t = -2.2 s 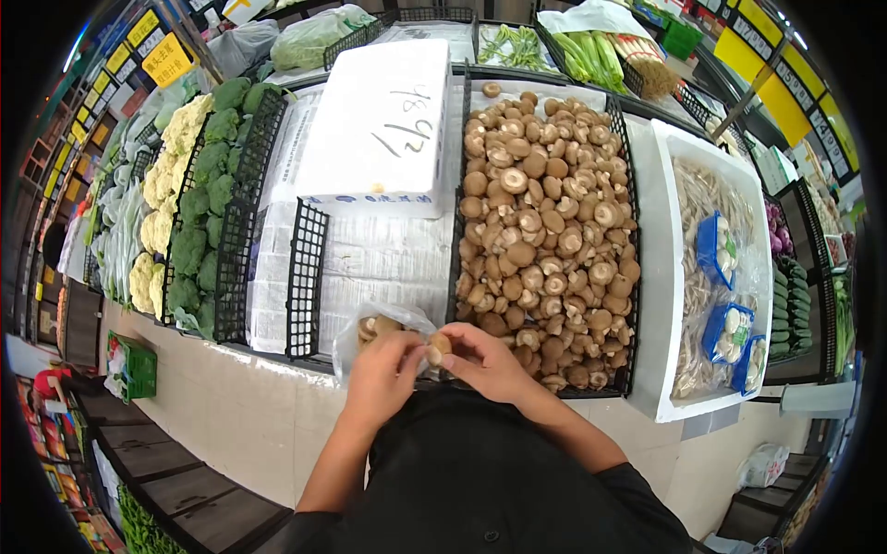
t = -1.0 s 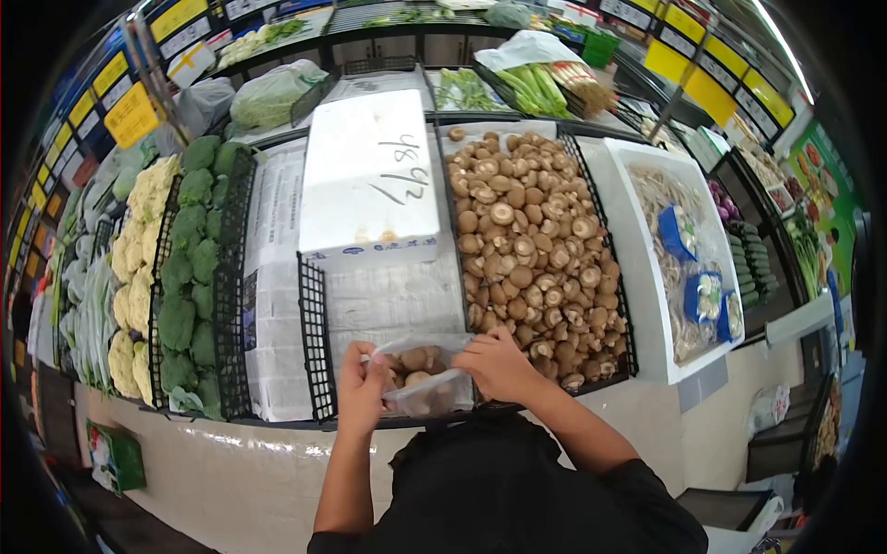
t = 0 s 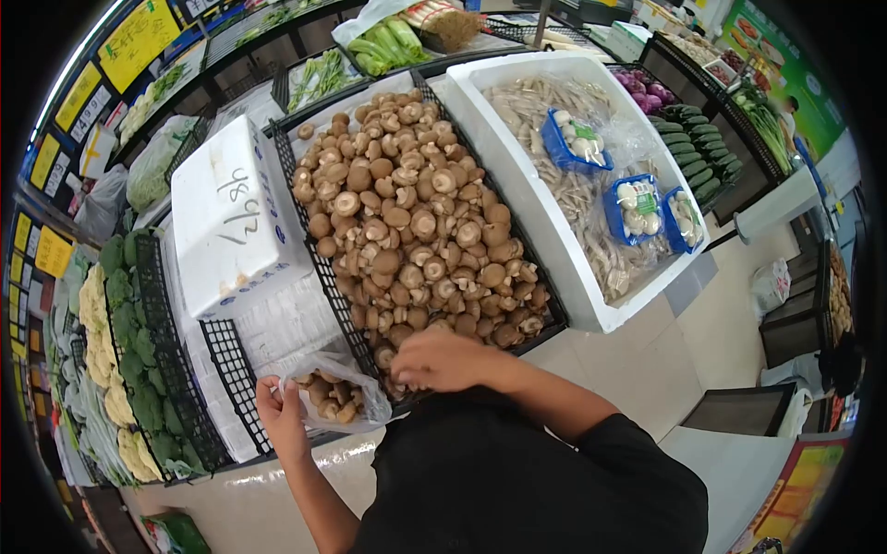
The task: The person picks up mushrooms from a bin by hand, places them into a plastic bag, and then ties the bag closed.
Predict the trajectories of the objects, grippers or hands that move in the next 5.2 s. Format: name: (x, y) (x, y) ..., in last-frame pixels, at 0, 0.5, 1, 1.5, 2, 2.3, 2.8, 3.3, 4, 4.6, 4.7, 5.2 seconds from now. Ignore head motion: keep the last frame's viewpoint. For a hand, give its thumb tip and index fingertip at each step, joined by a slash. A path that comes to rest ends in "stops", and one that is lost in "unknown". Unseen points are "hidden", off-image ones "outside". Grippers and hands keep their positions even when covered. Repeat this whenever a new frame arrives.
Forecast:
clear plastic bag: (333, 393) (330, 397) (326, 399) (320, 400) (312, 398) (271, 401) (356, 372) (423, 332) (432, 318) (433, 315) (435, 315) (409, 286)
shiitake mushroom: hidden hidden (433, 269) (333, 400) hidden hidden hidden hidden hidden hidden hidden hidden
left hand: (289, 380)/(282, 384) (288, 410)/(281, 410) (310, 419)/(307, 424) (298, 416)/(301, 419) (276, 419)/(281, 419) (227, 412)/(228, 406) (267, 390)/(272, 359) (346, 322)/(361, 305) (397, 341)/(400, 332) (399, 337)/(404, 312) (405, 338)/(410, 309) (378, 311)/(374, 256)
right hand: (407, 380)/(402, 373) (443, 271)/(435, 255) (433, 280)/(425, 264) (342, 406)/(325, 389) (369, 355)/(355, 330) (414, 314)/(408, 294) (419, 363)/(395, 335) (461, 311)/(423, 304) (476, 325)/(463, 331) (528, 273)/(482, 267) (507, 294)/(486, 266) (431, 319)/(461, 227)

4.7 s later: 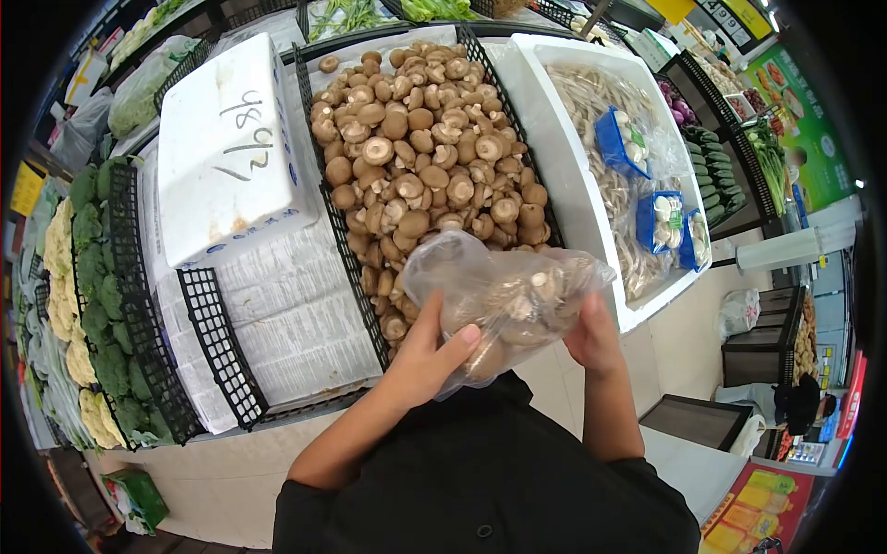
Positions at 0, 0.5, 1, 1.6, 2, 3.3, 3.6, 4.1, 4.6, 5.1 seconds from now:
clear plastic bag: (502, 302) (503, 272) (419, 301) (401, 320) (414, 320) (402, 342) (412, 339) (407, 342) (408, 322) (406, 342)
left hand: (473, 326)/(466, 289) (465, 296)/(447, 224) (400, 339)/(420, 297) (384, 333)/(398, 289) (354, 313)/(350, 301) (328, 346)/(333, 332) (351, 343)/(360, 363) (362, 327)/(342, 309) (361, 276)/(368, 305) (334, 280)/(344, 300)
right hand: (593, 295)/(554, 256) (548, 320)/(563, 215) (472, 322)/(449, 281) (415, 368)/(401, 318) (421, 397)/(404, 389) (465, 309)/(465, 332) (469, 288)/(461, 291) (423, 323)/(431, 322) (407, 402)/(388, 373) (455, 339)/(458, 301)

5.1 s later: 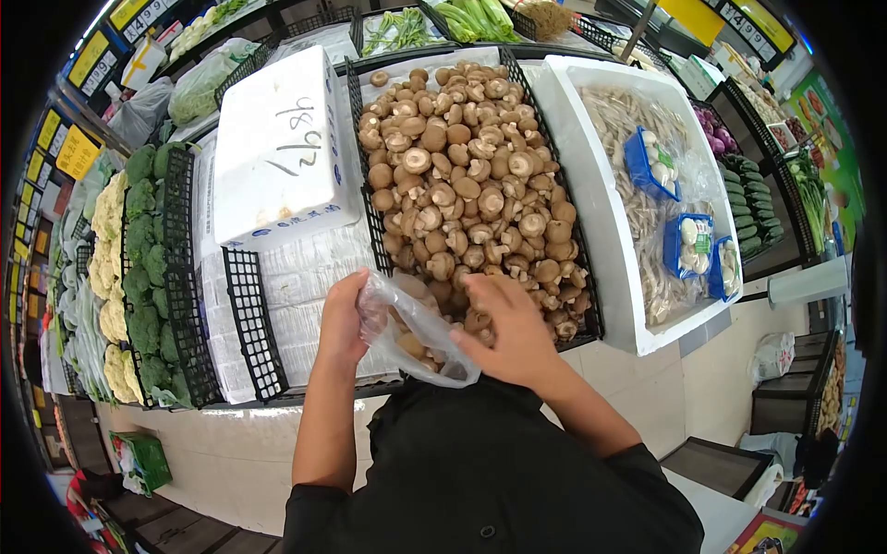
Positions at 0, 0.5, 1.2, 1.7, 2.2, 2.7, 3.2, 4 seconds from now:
clear plastic bag: (419, 332) (418, 326) (414, 323) (429, 326) (430, 329) (440, 334) (434, 331) (418, 334)
large shiitake mushroom: hidden hidden hidden hidden hidden (537, 224) (532, 258) (431, 341)
left hand: (360, 267)/(367, 286) (355, 299)/(343, 303) (360, 352)/(338, 329) (396, 342)/(382, 330) (378, 323)/(379, 315) (391, 323)/(392, 326) (389, 328)/(388, 320) (387, 332)/(389, 320)
right hand: (459, 330)/(467, 295) (446, 299)/(440, 321) (481, 285)/(456, 289) (476, 290)/(459, 303) (487, 295)/(480, 308) (537, 241)/(532, 212) (533, 275)/(531, 250) (446, 357)/(433, 333)

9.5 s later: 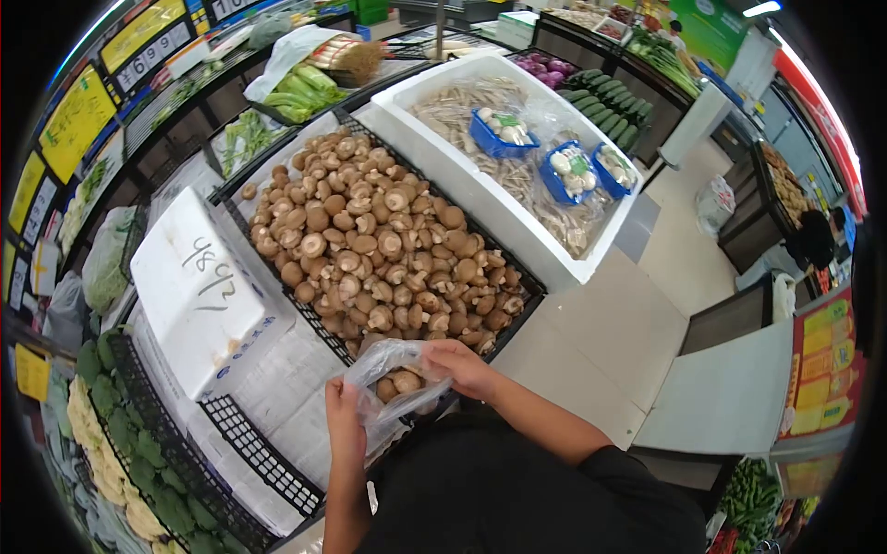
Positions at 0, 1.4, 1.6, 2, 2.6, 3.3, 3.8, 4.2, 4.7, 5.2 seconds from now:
brown-capped shiitake mushroom: hidden hidden hidden hidden (412, 275) (398, 389) (379, 373) stops
golden-brown shiitake mushroom: hidden hidden hidden hidden hidden hidden (423, 302) (423, 302) (422, 297) (412, 358)
left hand: (353, 386)/(354, 379) (341, 373)/(348, 377) (344, 371)/(345, 371) (348, 393)/(332, 379) (330, 434)/(326, 428) (373, 407)/(365, 403) (374, 412)/(369, 409) (377, 413)/(376, 413) (376, 415)/(376, 414) (380, 406)/(382, 405)
right hand: (427, 349)/(427, 365) (389, 328)/(394, 339) (397, 327)/(399, 336) (429, 306)/(421, 284) (412, 290)/(401, 275) (408, 382)/(388, 368) (401, 366)/(382, 343) (438, 314)/(427, 286) (430, 305)/(419, 285) (427, 359)/(406, 336)

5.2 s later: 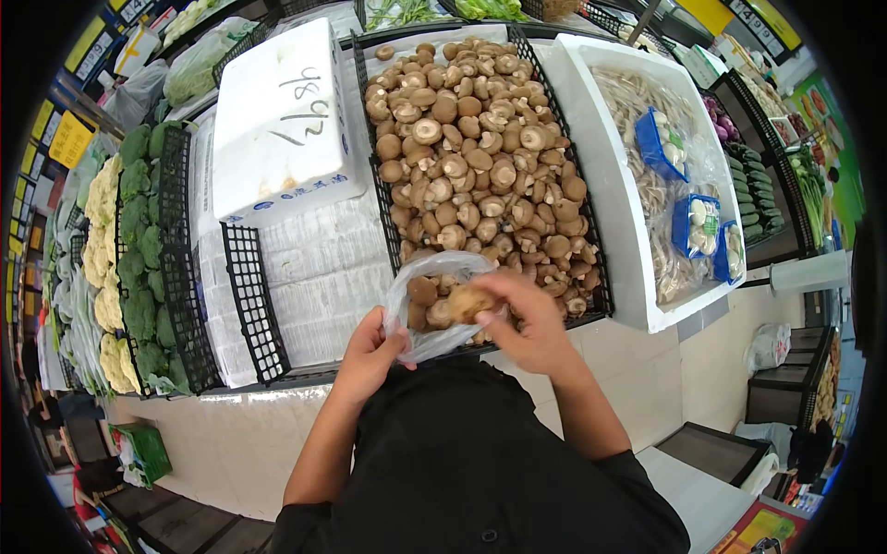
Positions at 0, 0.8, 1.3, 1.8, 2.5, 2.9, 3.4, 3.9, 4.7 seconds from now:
golden-brown shiitake mushroom: (468, 301) (414, 324) (414, 324) (414, 324) (407, 327) (408, 326) (409, 327) (412, 326) hidden
round tan shiitake mushroom: hidden hidden hidden hidden hidden hidden (488, 258) (491, 279) (446, 294)
left hand: (405, 328)/(406, 327) (372, 383)/(331, 333) unknown
right hand: (485, 311)/(480, 276) (500, 286)/(507, 247) unknown

